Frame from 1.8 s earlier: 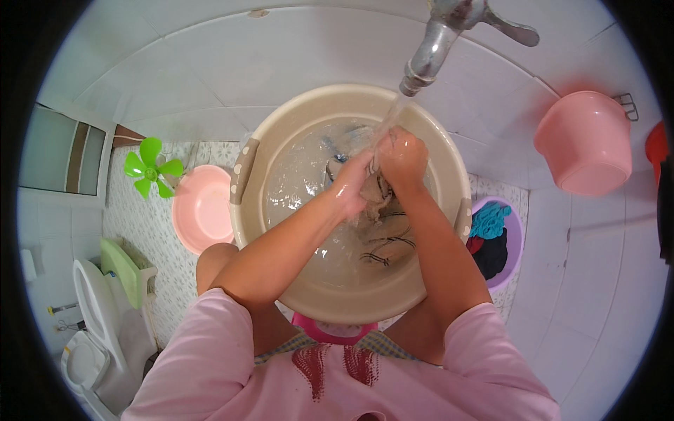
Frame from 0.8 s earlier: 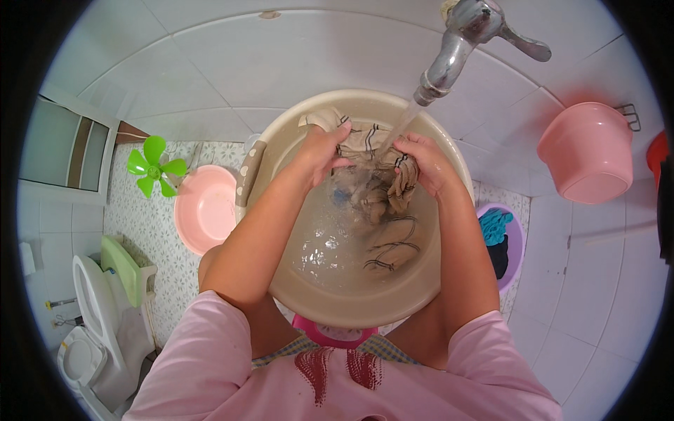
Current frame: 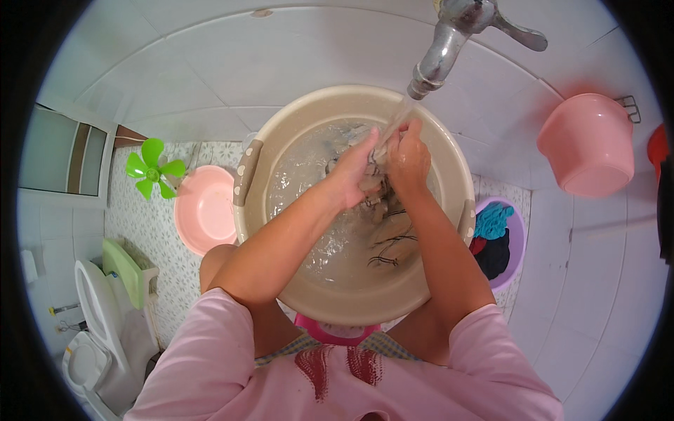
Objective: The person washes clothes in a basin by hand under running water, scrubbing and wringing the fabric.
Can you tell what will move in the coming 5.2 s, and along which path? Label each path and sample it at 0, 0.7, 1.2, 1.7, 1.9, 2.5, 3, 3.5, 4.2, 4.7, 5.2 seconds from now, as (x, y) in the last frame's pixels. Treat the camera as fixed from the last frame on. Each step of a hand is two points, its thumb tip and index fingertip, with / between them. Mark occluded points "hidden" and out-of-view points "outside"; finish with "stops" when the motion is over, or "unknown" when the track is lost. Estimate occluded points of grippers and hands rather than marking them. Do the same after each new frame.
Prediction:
beige striped cloth: (376, 185) (338, 156) (346, 155) (352, 145) (379, 182) (348, 163) (353, 158) (374, 169) (366, 150) (357, 158) (342, 164)
left hand: (370, 127)/(383, 142) (340, 123)/(366, 140) (355, 132)/(373, 143) (359, 136)/(377, 147) (378, 139)/(385, 154) (350, 129)/(368, 143) (347, 129)/(365, 139) (386, 145)/(383, 137) (343, 110)/(361, 119) (335, 108)/(343, 114) (338, 129)/(357, 138)
right hand: (386, 133)/(396, 126) (346, 156)/(356, 137) (351, 158)/(359, 133) (354, 158)/(361, 136) (390, 139)/(401, 120) (352, 159)/(366, 137) (364, 148)/(373, 130) (393, 149)/(390, 146) (389, 142)/(383, 117) (367, 163)/(362, 154) (351, 146)/(356, 142)

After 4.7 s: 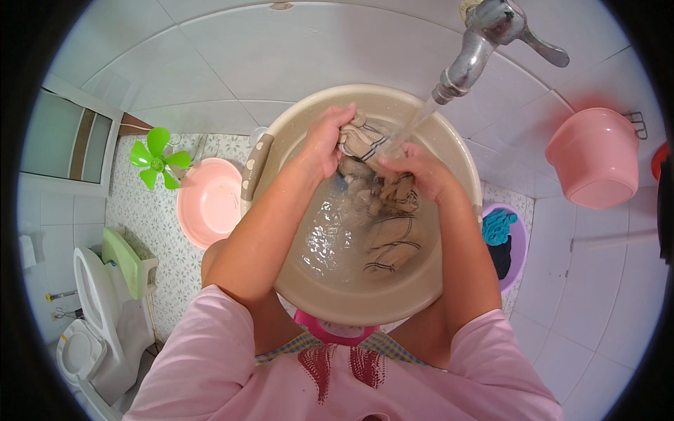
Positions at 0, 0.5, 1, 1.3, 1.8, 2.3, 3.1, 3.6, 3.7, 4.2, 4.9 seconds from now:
beige striped cloth: (372, 158) (357, 162) (368, 145) (392, 174) (385, 173) (384, 179) (378, 142) (369, 203) (388, 182) (382, 182) (356, 153)
left hand: (353, 107)/(360, 113) (354, 127)/(372, 138) (361, 128)/(380, 140) (393, 143)/(405, 146) (378, 138)/(391, 147) (384, 144)/(398, 155) (377, 133)/(398, 140) (376, 142)/(392, 148) (386, 146)/(399, 149) (382, 135)/(399, 146) (359, 133)/(377, 139)
right hand: (382, 163)/(377, 154) (367, 145)/(372, 142) (362, 155)/(368, 156) (406, 134)/(409, 138) (405, 138)/(410, 137) (403, 137)/(410, 128) (368, 148)/(374, 131) (376, 147)/(382, 131) (397, 137)/(405, 123) (395, 135)/(405, 119) (374, 147)/(382, 127)

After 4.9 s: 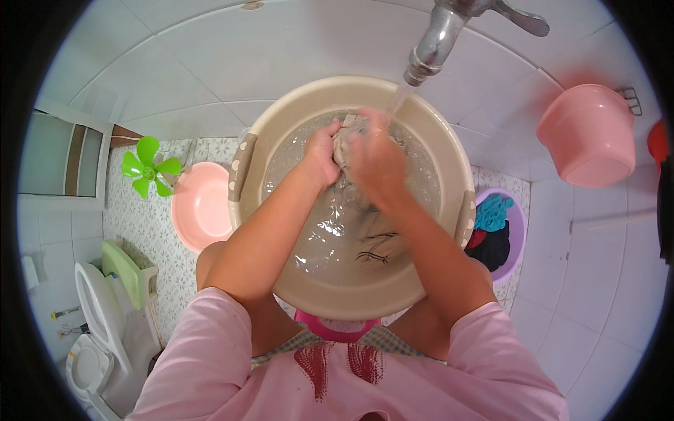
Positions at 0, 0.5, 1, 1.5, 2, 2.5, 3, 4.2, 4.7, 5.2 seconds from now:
beige striped cloth: (347, 145) (342, 127) (357, 153) (367, 149) (358, 163) (376, 138) (367, 173) (367, 148) (365, 148) (355, 124)
metal faucet handle: (524, 20) (524, 20) (524, 20) (524, 20) (524, 20) (524, 20) (524, 20) outside outside outside
left hand: (349, 125)/(367, 131) (324, 84)/(347, 90) (319, 121)/(314, 114) (346, 165)/(345, 136) (337, 143)/(335, 132) (369, 86)/(373, 71) (489, 70)/outside (454, 6)/outside (323, 72)/(320, 57) (355, 164)/(345, 132)
right hand: (364, 138)/(371, 118) (363, 152)/(363, 149) (382, 139)/(376, 123) (394, 119)/(386, 98) (381, 177)/(390, 145) (375, 127)/(375, 109) (378, 117)/(382, 111) (375, 112)/(366, 115) (379, 118)/(374, 113) (390, 104)/(380, 93)

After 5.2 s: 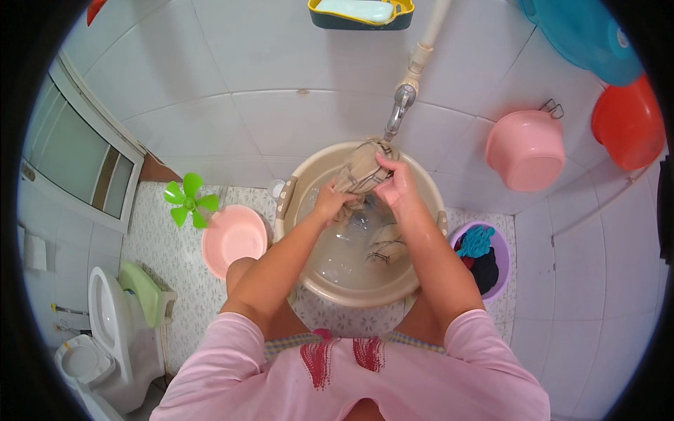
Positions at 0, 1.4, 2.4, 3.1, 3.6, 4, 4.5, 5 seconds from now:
beige striped cloth: (362, 172) (365, 203) (374, 204) (371, 201) (370, 214) (368, 191) (375, 200) (367, 197)
left hand: (363, 198)/(356, 179) (362, 182)/(361, 189) (385, 212)/(387, 199) (362, 183)/(368, 192) (370, 206)/(379, 217) (361, 184)/(364, 185) (376, 206)/(375, 202) (381, 204)/(374, 187)
right hand: (382, 157)/(377, 152) (373, 182)/(371, 183) (379, 187)/(370, 186) (372, 181)/(380, 180) (369, 200)/(375, 194) (387, 170)/(385, 168) (384, 174)/(363, 186) (380, 179)/(370, 181)

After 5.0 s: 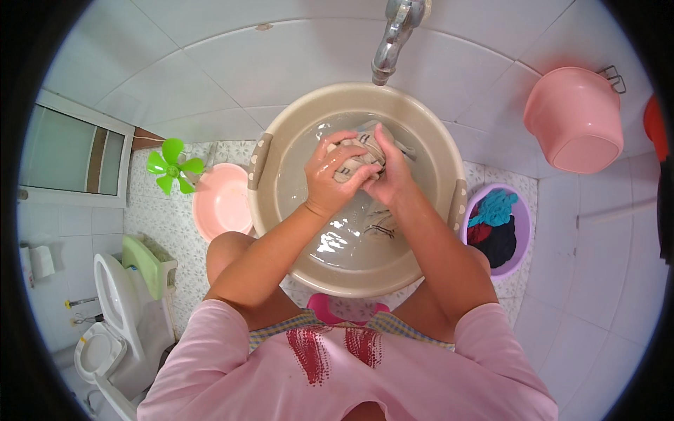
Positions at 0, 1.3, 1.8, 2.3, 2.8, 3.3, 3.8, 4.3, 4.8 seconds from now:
beige striped cloth: (356, 158) (363, 194) (373, 153) (366, 163) (365, 171) (364, 182) (366, 186) stops
left hand: (375, 168)/(365, 146) (367, 166)/(380, 186) (360, 147)/(371, 145) (365, 161)/(363, 141) (351, 152)/(360, 167) (355, 165)/(370, 177) (356, 166)/(378, 181) (359, 172)/(378, 184) (362, 165)/(377, 179)
right hand: (376, 132)/(363, 135) (359, 178)/(356, 173) (371, 137)/(383, 113) (376, 142)/(369, 143) (371, 139)/(375, 142) (363, 148)/(366, 150) (362, 154)/(362, 158) (365, 157)/(366, 159) (373, 149)/(374, 146)

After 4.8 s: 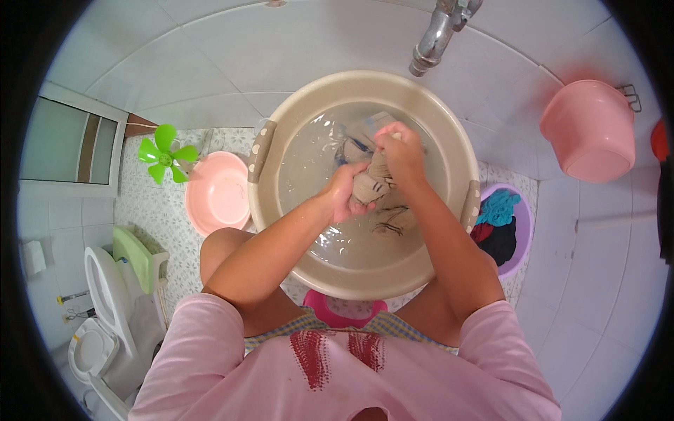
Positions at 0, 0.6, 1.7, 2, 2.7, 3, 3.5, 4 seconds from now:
beige striped cloth: (374, 179) (212, 154) (223, 224) stops
beige striped cloth: (394, 220) hidden (390, 216) (387, 205) (354, 207) (354, 206) (348, 199) (345, 216)
left hand: (366, 158)/(381, 174) (198, 194)/(185, 163) (371, 222)/(365, 192) (378, 212)/(370, 190) (326, 201)/(334, 179) (344, 196)/(346, 165) (347, 170)/(338, 169) (347, 196)/(348, 176)
right hand: (379, 142)/(380, 139) (206, 160)/(223, 116) (400, 208)/(402, 183) (390, 213)/(391, 183) (377, 182)/(378, 177) (384, 191)/(388, 180) (386, 186)/(386, 175) (375, 202)/(378, 185)

